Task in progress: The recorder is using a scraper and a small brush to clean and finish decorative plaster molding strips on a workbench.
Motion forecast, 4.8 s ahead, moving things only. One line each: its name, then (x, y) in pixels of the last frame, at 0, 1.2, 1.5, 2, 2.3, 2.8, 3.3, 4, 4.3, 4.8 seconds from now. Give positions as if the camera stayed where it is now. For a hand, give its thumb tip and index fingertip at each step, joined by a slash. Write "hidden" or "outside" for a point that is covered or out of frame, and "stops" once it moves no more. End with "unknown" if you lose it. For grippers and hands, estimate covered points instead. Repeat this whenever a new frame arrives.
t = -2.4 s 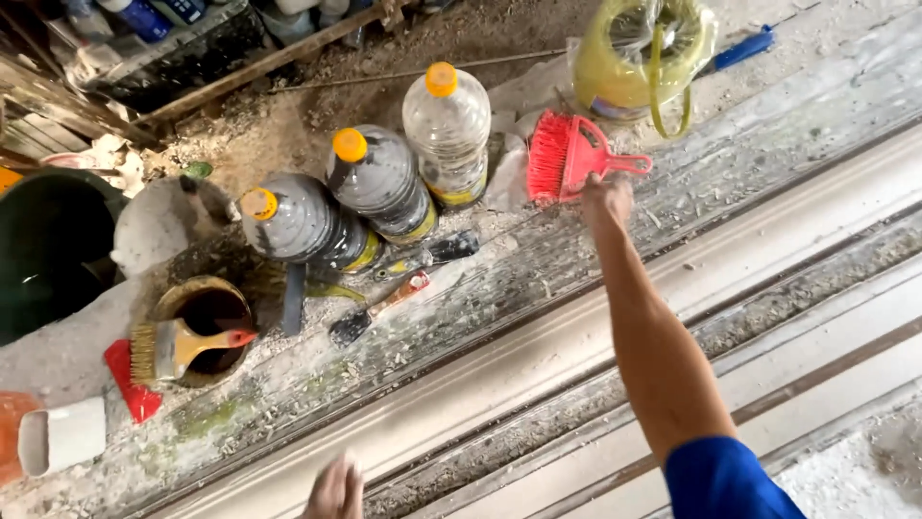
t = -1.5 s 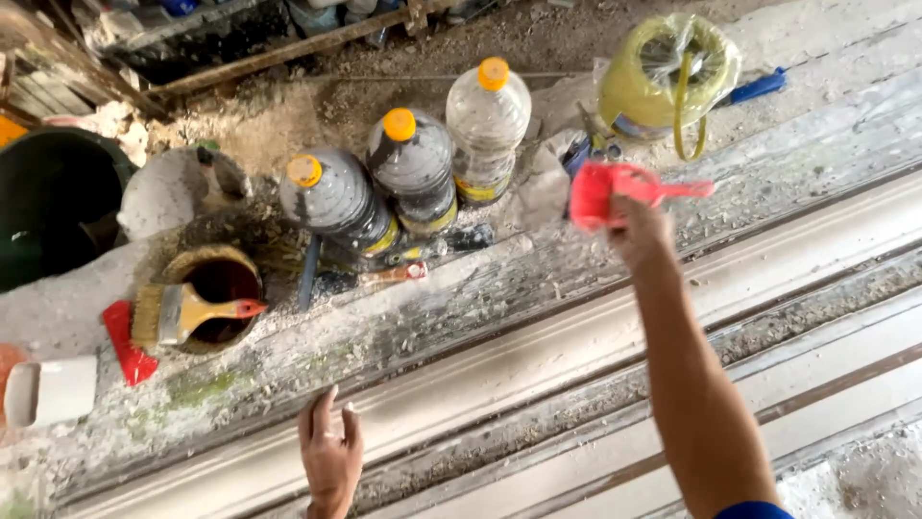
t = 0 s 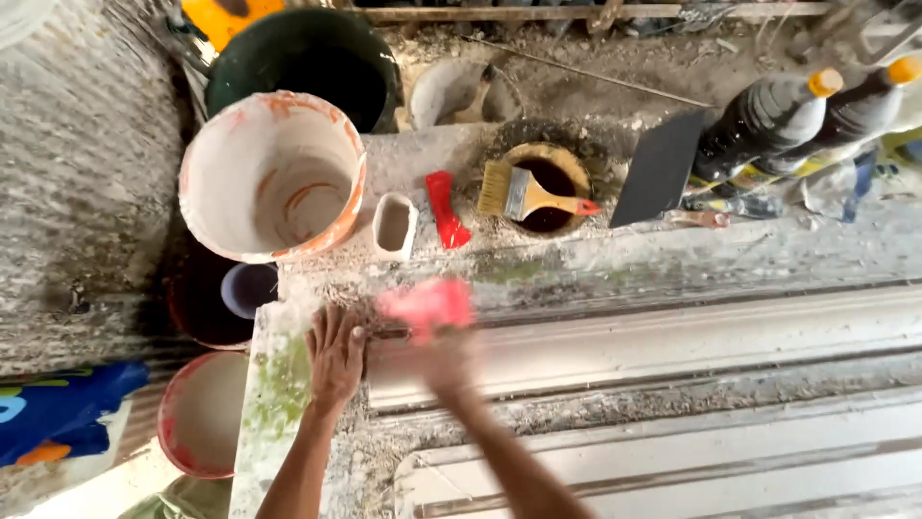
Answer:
red plastic hand brush: (434, 306) (380, 353) (440, 318) (601, 385) (335, 418) (276, 380) (310, 469) outside (299, 445) outside
left hand: (357, 335)/(347, 312) (298, 415)/(294, 376) (327, 353)/(334, 320) (331, 371)/(339, 338) (322, 398)/(343, 376) (240, 473)/(243, 430) (293, 502)/(276, 456) outside/(291, 497) outside/(256, 509) outside/(249, 494)
right hand: (437, 328)/(433, 308) (401, 391)/(401, 345) (435, 338)/(426, 306) (569, 394)/(577, 392) (324, 448)/(334, 411) (300, 395)/(249, 379) (323, 501)/(311, 477) outside (304, 475)/(291, 446) outside

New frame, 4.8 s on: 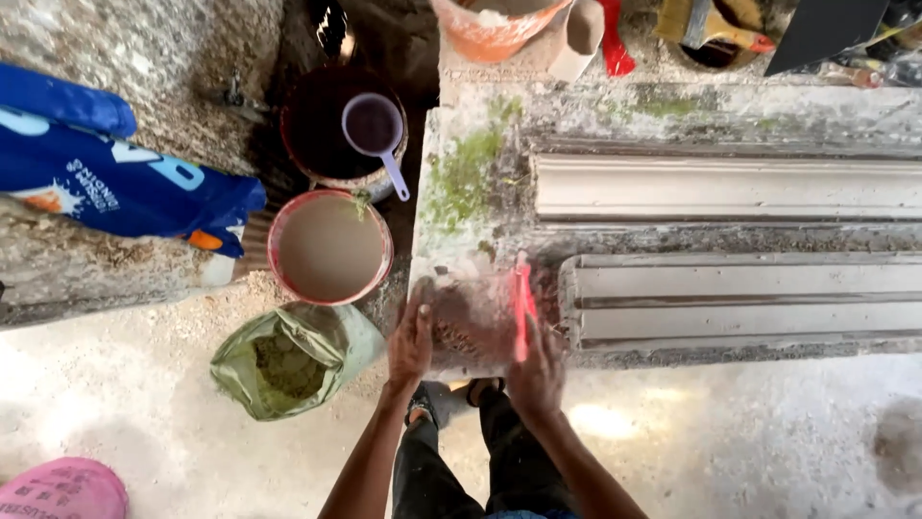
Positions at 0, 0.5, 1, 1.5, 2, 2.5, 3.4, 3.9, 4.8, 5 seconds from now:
red plastic hand brush: (523, 303) (314, 367) (545, 395) (574, 210) (920, 168) (818, 160) (920, 243) (687, 180) (834, 141) outside
left hand: (423, 310)/(413, 288) (276, 367)/(303, 362) (301, 397)/(289, 398) (473, 285)/(461, 268) (503, 313)/(495, 302) (534, 285)/(531, 275) (500, 312)/(499, 301) (623, 207)/(632, 190) outside (835, 234)/(835, 224)
right hand: (521, 342)/(532, 316) (323, 398)/(321, 369) (556, 410)/(547, 403) (600, 235)/(603, 233) (889, 186)/(882, 192) (870, 144)/(832, 143) outside (713, 187)/(692, 171) (863, 151)/(855, 159) outside

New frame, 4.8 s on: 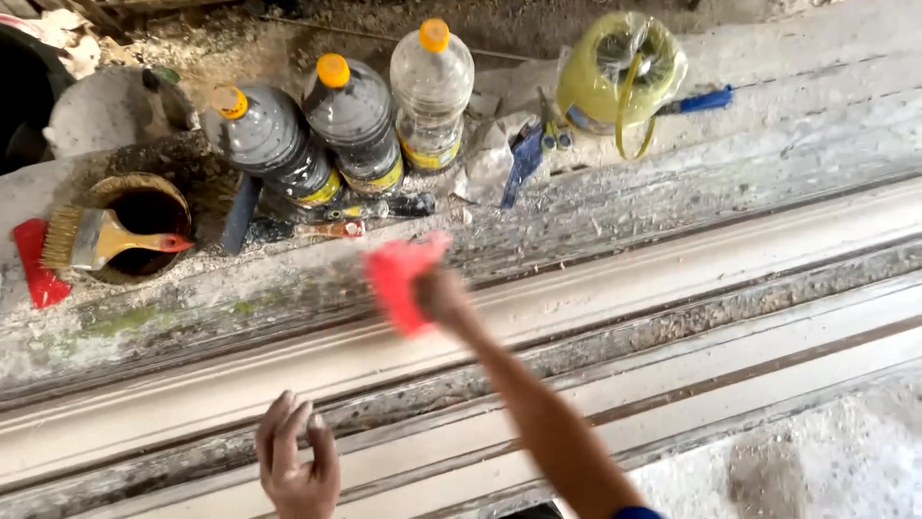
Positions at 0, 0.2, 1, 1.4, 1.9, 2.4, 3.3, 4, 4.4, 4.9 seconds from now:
red plastic hand brush: (403, 281) (689, 231) (875, 179) (632, 262) (662, 253) (905, 231) (851, 213) outside (835, 194) (762, 189)
left hand: (309, 425)/(303, 413) (283, 453)/(278, 443) (495, 312)/(480, 301) (526, 280)/(498, 280) (517, 284)/(490, 278) (525, 285)/(481, 273) (564, 275)/(510, 269) (759, 217)/(716, 220) (767, 226)/(732, 222) (765, 232)/(731, 230)
right hand: (439, 284)/(439, 292) (689, 238)/(684, 239) (854, 172)/(860, 173) (669, 246)/(661, 238) (716, 257)/(706, 251) (916, 245)/(915, 257) (865, 252)/(868, 248) outside (855, 190)/(854, 190) (812, 193)/(802, 196)

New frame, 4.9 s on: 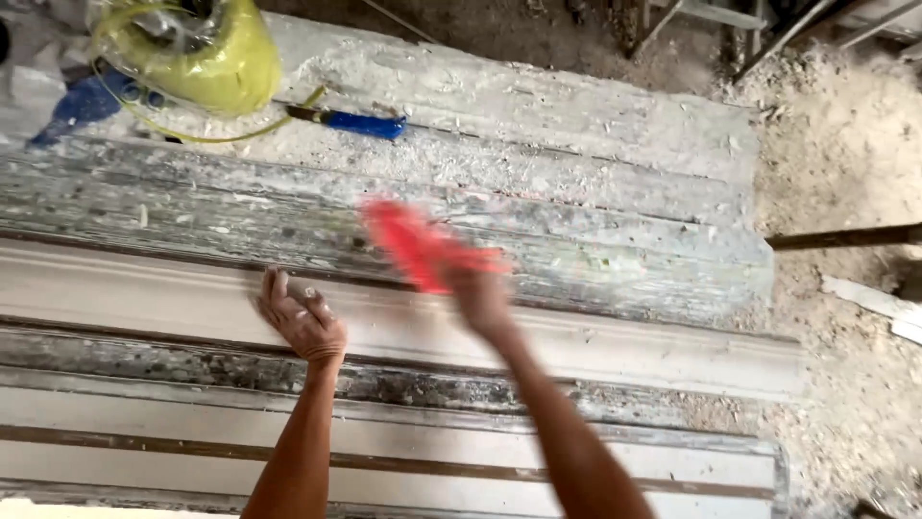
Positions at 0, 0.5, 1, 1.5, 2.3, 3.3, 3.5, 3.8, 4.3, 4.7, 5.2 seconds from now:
red plastic hand brush: (416, 247) (621, 317) (233, 277) (490, 272) (527, 330) (544, 249) (746, 289) (770, 261) (815, 275) (650, 321) (546, 352)
left hand: (311, 290)/(283, 273) (299, 302)/(273, 283) (194, 375)/(179, 358) (140, 403)/(125, 383) (335, 329)/(310, 310) (422, 307)/(361, 276) (424, 308)/(364, 277) (415, 304)/(361, 277) (423, 303)/(363, 275) stops
right hand: (470, 274)/(462, 272) (635, 329)/(620, 318) (296, 288)/(277, 276) (512, 302)/(502, 292) (562, 367)/(563, 353) (572, 257)/(572, 263) (765, 295)/(760, 301) (773, 272)/(772, 273) (819, 270)/(823, 284) (717, 330)/(702, 324) (633, 371)/(615, 372)

